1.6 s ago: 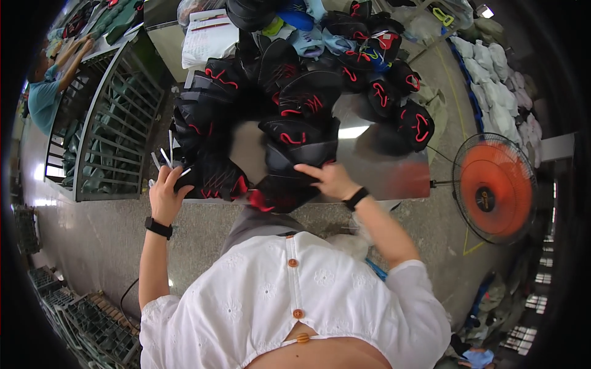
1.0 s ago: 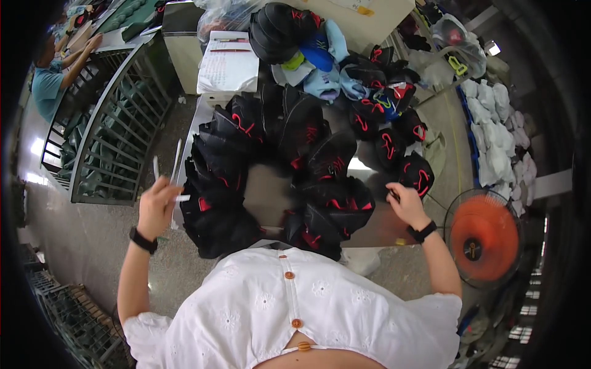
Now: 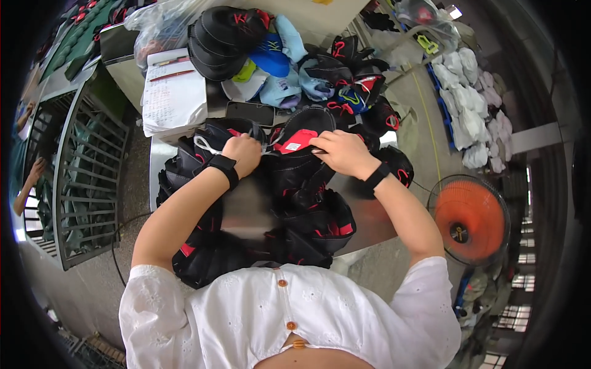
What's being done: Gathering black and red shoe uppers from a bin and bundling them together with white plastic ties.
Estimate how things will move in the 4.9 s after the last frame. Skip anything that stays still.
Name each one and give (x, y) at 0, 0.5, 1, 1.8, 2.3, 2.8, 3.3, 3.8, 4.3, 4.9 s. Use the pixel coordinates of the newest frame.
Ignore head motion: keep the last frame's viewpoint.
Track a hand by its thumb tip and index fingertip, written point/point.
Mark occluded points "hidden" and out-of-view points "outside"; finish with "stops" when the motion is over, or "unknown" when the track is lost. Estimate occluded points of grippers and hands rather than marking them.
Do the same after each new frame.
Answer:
stack of black and red shoe uppers: (305, 183) (309, 197) (302, 202) (305, 221) (303, 209) (303, 202) (303, 205) (300, 182) stops
bunch of white plastic ties: (242, 140) (238, 163) (251, 146) (255, 137) (254, 133) (242, 138) (238, 133) (222, 113) (227, 140) (215, 112)
knotted white plastic tie: hidden hidden hidden hidden hidden hidden hidden (242, 109) (247, 114) (263, 167)
small black thread snips: hidden hidden hidden (294, 181) hidden hidden hidden (240, 130) (249, 135) (313, 221)
left hand: (254, 154)/(252, 152) (252, 177)/(244, 171) (258, 155)/(253, 152) (252, 147)/(250, 145) (255, 145)/(251, 146) (250, 148)/(250, 153) (250, 143)/(248, 149) (230, 127)/(228, 126) (231, 154)/(221, 144) (219, 126)/(219, 122)
right hand: (318, 153)/(316, 145) (336, 154)/(338, 151) (290, 164)/(283, 159) (291, 190)/(290, 175) (279, 147)/(280, 146) (280, 149)/(280, 146) (278, 149)/(279, 148) (232, 133)/(234, 137) (237, 128)/(236, 144) (312, 229)/(310, 222)

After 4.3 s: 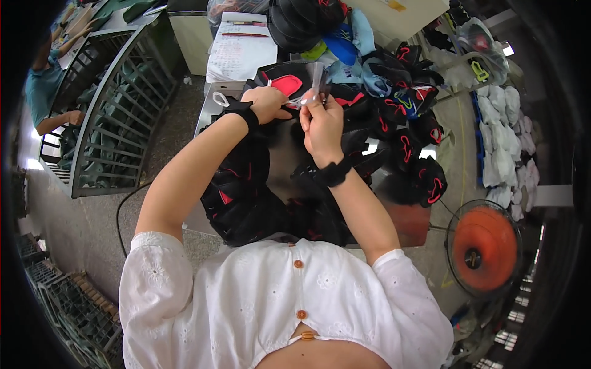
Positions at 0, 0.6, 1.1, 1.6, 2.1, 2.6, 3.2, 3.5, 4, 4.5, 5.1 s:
stack of black and red shoe uppers: (351, 152) (351, 152) (339, 184) (359, 176) (357, 166) (355, 172) (365, 177) (417, 195) (364, 218) (77, 172) (89, 85)
bunch of white plastic ties: (288, 103) (283, 74) (299, 228) (293, 222) (364, 81) hidden hidden hidden hidden hidden hidden
knotted white plastic tie: (316, 83) (318, 136) (320, 177) stops
small black thread snips: (322, 97) (355, 199) (377, 215) (390, 225) (383, 230) hidden hidden hidden hidden hidden hidden
left hand: (289, 118)/(281, 106) (285, 89)/(285, 85) (288, 240)/(294, 229) (292, 236)/(297, 227) (358, 97)/(335, 95) (349, 131)/(333, 126) (365, 159)/(360, 156) (400, 182)/(406, 170) (302, 261)/(325, 227) (53, 175)/(62, 158) (71, 93)/(81, 84)
right hand: (313, 87)/(307, 102) (353, 206)/(352, 199) (327, 251)/(332, 243) (385, 227)/(390, 222) (379, 230)/(389, 221) (383, 218)/(377, 208) (372, 227)/(363, 217) (410, 265)/(412, 247) unknown

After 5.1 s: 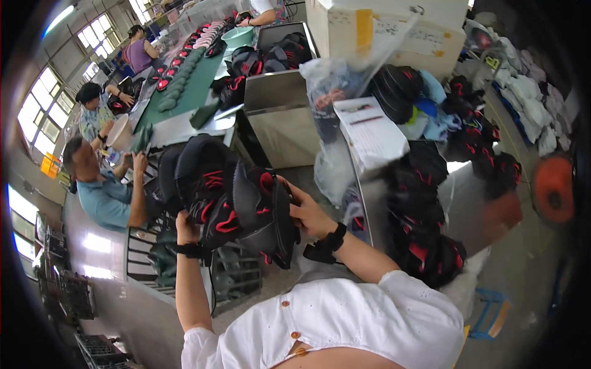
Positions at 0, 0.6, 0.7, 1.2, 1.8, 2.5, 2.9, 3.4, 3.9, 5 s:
stack of black and red shoe uppers: (226, 198) (255, 47) (259, 37) (277, 48) (271, 33) (275, 42) stops
stack of black and red shoe uppers: (417, 212) (417, 212) (417, 212) (417, 212) (417, 212) (417, 212) (397, 221) (380, 234) (385, 224) (341, 227)
bunch of white plastic ties: hidden hidden hidden hidden (264, 28) (311, 32) (448, 134) (436, 172) (417, 153) (209, 316)
knotted white plastic tie: (464, 206) (464, 206) (464, 206) (464, 206) (464, 206) (464, 206) (464, 206) (466, 185) (462, 149) (160, 299)
left hand: (187, 209)/(197, 198) (227, 48)/(238, 45) (235, 37)/(246, 34) (258, 46)/(263, 51) (271, 36)/(272, 29) (310, 36)/(314, 34) (447, 158)/(447, 148) (446, 164)/(441, 161) (422, 151)/(420, 151) (193, 311)/(202, 317)
right hand: (287, 206)/(280, 175) (280, 42)/(290, 34) (277, 32)/(288, 25) (276, 48)/(289, 37) (283, 47)/(297, 47) (447, 137)/(445, 135) (466, 265)/(465, 266) (444, 238)/(445, 236) (456, 257)/(450, 260) (521, 221)/(508, 218)

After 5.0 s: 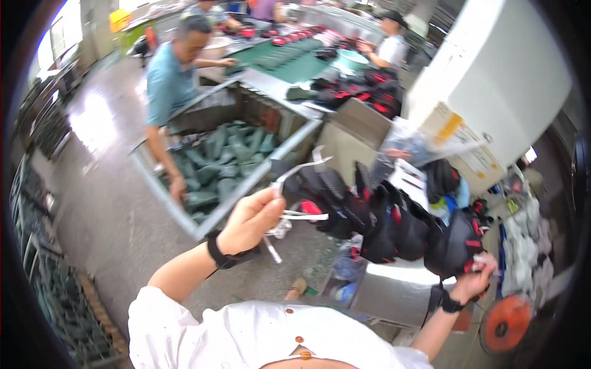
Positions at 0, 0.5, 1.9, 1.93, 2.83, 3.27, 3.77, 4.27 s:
stack of black and red shoe uppers: (388, 221) (84, 265) (80, 134) (82, 131) (111, 74) (136, 56) (175, 15) (228, 9)
bunch of white plastic ties: (291, 217) (82, 298) (74, 149) (74, 147) (106, 81) (128, 66) (172, 20) (228, 17)
knotted white plastic tie: (303, 166) (66, 269) (81, 141) (81, 140) (113, 80) hidden hidden hidden
small black thread snips: hidden (145, 191) (102, 112) (103, 112) hidden hidden hidden hidden
left hand: (279, 204)/(279, 215) (73, 286)/(79, 290) (73, 149)/(74, 155) (73, 146)/(74, 152) (105, 80)/(103, 84) (124, 67)/(123, 69) (173, 21)/(171, 22) (230, 14)/(231, 16)
right hand: (491, 266)/(483, 264) (139, 180)/(141, 189) (101, 112)/(100, 114) (102, 112)/(101, 113) (116, 67)/(116, 69) (144, 46)/(144, 48) (188, 9)/(188, 12) (212, 15)/(213, 16)

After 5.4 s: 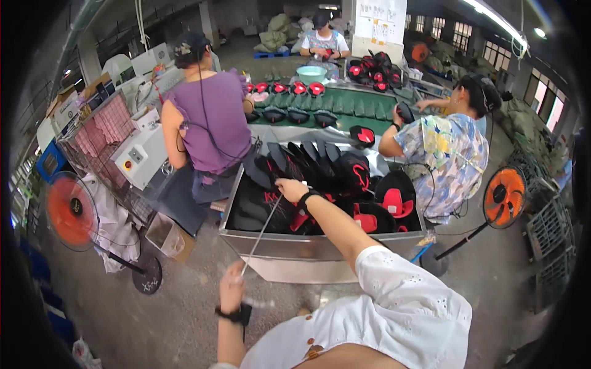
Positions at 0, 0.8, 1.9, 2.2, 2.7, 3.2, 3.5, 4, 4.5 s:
stack of black and red shoe uppers: (309, 166) (321, 173) (321, 173) (321, 173) hidden hidden hidden hidden hidden
bunch of white plastic ties: (242, 281) (303, 349) (445, 356) (487, 357) (510, 307) (524, 279) (531, 260) (534, 219) (528, 183)
small black thread snips: hidden (315, 337) (454, 368) (504, 348) (507, 323) (528, 289) (532, 268) (533, 223) (532, 189)
left hand: (244, 269)/(248, 261) (304, 350)/(314, 355) (444, 363)/(446, 358) (493, 348)/(487, 356) (514, 298)/(511, 305) (520, 265)/(518, 258) (534, 260)/(538, 248) (536, 219)/(537, 211) (527, 179)/(527, 183)
right hand: (281, 187)/(277, 183) (307, 339)/(301, 339) outside (498, 352)/(497, 351) (506, 324)/(502, 323) (528, 287)/(526, 291) (532, 267)/(531, 270) (534, 222)/(532, 225) (532, 189)/(530, 190)

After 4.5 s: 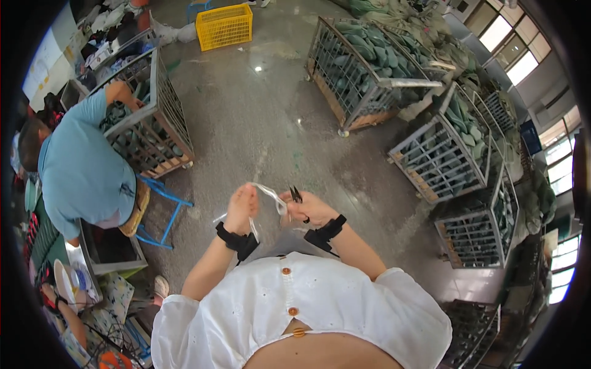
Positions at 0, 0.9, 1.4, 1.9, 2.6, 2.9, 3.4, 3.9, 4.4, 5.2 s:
bunch of white plastic ties: (266, 194) (226, 57) (218, 35) (193, 25) (177, 18) (183, 16) (187, 10) (185, 10) (179, 15) hidden
small black thread snips: (296, 196) (234, 62) (223, 36) (201, 19) (183, 15) (186, 15) (191, 9) (188, 9) (182, 12) (192, 19)
left hand: (252, 185)/(256, 198) (220, 63)/(222, 65) (216, 39)/(219, 44) (184, 30)/(189, 30) (177, 20)/(180, 20) (182, 17)/(185, 17) (186, 11)/(186, 13) (185, 9)/(186, 11) (179, 15)/(180, 16) (158, 36)/(157, 38)
right hand: (288, 205)/(285, 206) (226, 57)/(221, 60) (219, 34)/(219, 35) (199, 23)/(198, 22) (180, 16)/(180, 19) (183, 15)/(184, 17) (188, 10)/(189, 11) (187, 9)/(188, 9) (180, 12)/(182, 13) (191, 18)/(192, 20)

